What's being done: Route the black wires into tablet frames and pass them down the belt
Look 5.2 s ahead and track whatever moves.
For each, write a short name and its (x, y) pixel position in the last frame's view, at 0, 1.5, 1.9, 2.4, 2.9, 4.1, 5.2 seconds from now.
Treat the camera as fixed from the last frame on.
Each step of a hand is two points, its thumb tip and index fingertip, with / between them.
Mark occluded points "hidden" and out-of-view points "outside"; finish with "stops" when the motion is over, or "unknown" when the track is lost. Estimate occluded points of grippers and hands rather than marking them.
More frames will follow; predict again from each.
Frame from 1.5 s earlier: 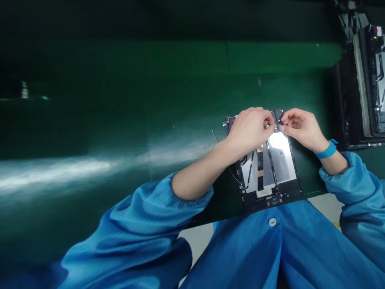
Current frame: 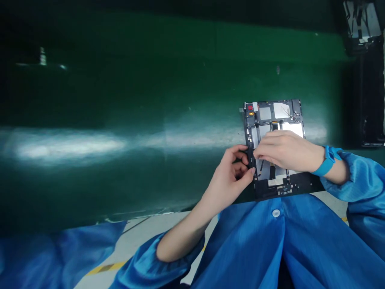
left hand: (255, 170)/(248, 150) (253, 153)/(242, 149) (251, 146)/(239, 141) (250, 145)/(237, 136) (249, 132)/(235, 120) stops
right hand: (260, 154)/(257, 159) (250, 126)/(246, 133) (250, 126)/(247, 134) (250, 125)/(247, 132) (253, 119)/(246, 120) (254, 119)/(249, 123) (255, 119)/(250, 122)

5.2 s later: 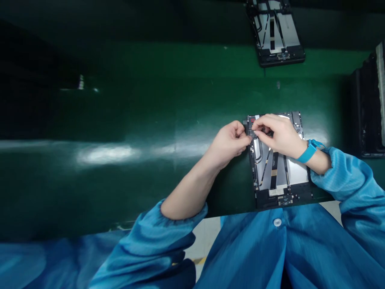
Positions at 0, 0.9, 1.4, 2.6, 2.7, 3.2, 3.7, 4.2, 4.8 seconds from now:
open tablet frame with silver panel: (278, 159) (278, 160) (278, 160) (272, 157) (260, 156) (205, 154) (163, 138) hidden hidden
open tablet frame with silver panel: (276, 31) (276, 31) (276, 31) (276, 31) (276, 31) (276, 31) (234, 31) (251, 41) (278, 118)
left hand: (253, 142)/(238, 133) (255, 144)/(241, 133) (256, 140)/(243, 131) (253, 152)/(249, 135) unknown
right hand: (257, 131)/(253, 134) (256, 132)/(253, 134) (260, 132)/(253, 134) (299, 135)/(304, 158) (288, 133)/(292, 155) (278, 147)/(276, 153) (276, 147)/(274, 152) (263, 148)/(263, 153) (308, 115)/(311, 105)

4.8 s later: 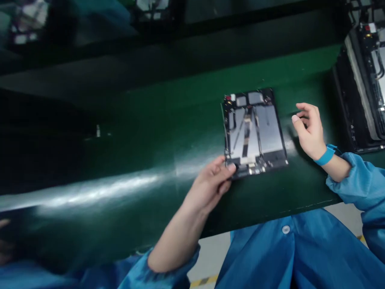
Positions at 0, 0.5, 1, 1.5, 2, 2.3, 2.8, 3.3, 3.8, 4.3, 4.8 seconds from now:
open tablet frame with silver panel: (253, 132) (256, 180) (257, 181) (253, 178) (253, 175) (253, 177) (254, 181) (261, 177) stops
left hand: (243, 166)/(236, 163) (230, 158)/(234, 172) (235, 154)/(235, 155) (238, 155)/(240, 155) (240, 157)/(238, 155) (238, 154)/(240, 155) (237, 147)/(236, 157) (258, 158)/(254, 155) (253, 160)/(250, 155) (255, 163)/(252, 169) (260, 161)/(254, 164)
right hand: (294, 119)/(294, 107) (269, 128)/(269, 124) (256, 129)/(253, 131) (261, 157)/(260, 162) (259, 157)/(259, 163) (261, 158)/(260, 162) (264, 157)/(261, 161) (276, 139)/(272, 145) (281, 147)/(279, 148) (283, 145)/(281, 144) (284, 145)/(282, 144)

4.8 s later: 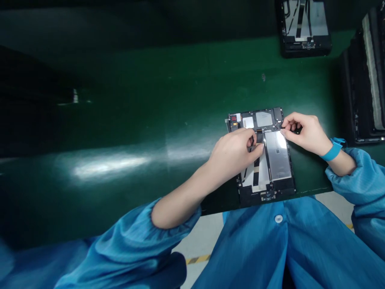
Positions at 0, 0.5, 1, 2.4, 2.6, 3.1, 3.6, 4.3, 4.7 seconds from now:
left hand: (257, 146)/(251, 148) (257, 144)/(252, 148) (257, 144)/(251, 148) (258, 144)/(250, 148) (258, 144)/(251, 148) (258, 143)/(251, 145) (267, 129)/(269, 132) (275, 125)/(277, 128) (275, 123)/(274, 128)
right hand: (284, 132)/(282, 130) (284, 132)/(283, 132) (283, 132)/(282, 132) (284, 131)/(283, 132) (283, 130)/(283, 130) (284, 128)/(284, 128) (284, 128)/(284, 128) (279, 125)/(285, 122) (280, 124)/(282, 117)

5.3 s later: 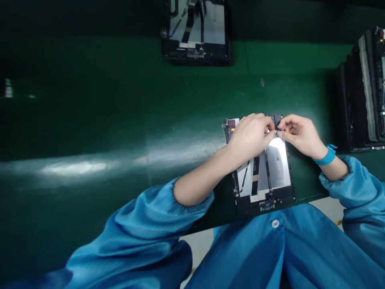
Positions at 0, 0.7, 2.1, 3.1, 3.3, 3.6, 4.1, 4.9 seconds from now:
small bundle of open tablet frames: (197, 25) (197, 25) (161, 11) outside outside outside stops
left hand: (271, 130)/(272, 133) (270, 130)/(272, 133) (157, 34)/(140, 35) (259, 147)/(252, 129) (236, 142)/(232, 133) (224, 147)/(223, 143) (230, 149)/(230, 155) (241, 182)/(234, 169)
right hand: (275, 134)/(278, 130) (276, 135)/(281, 132) (274, 133)/(274, 132) outside outside outside (304, 159)/(301, 154) (244, 165)/(241, 170)

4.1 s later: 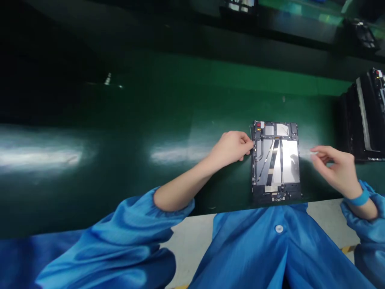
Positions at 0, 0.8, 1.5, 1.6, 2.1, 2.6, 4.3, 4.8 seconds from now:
open tablet frame with silver panel: (276, 162) (276, 160) (275, 159) (275, 159) (275, 161) (274, 160) (277, 160) (233, 145)
left hand: (251, 146)/(251, 151) (257, 174)/(252, 163) (255, 164)/(247, 160) (255, 163)/(247, 160) (254, 158)/(248, 150) (251, 153)/(246, 146) (254, 140)/(254, 138) unknown
right hand: (313, 157)/(310, 154) (261, 160)/(259, 164) (256, 148)/(251, 154) (255, 148)/(251, 154) (255, 142)/(249, 147) (255, 141)/(250, 145) (291, 148)/(297, 128) (295, 158)/(295, 135)

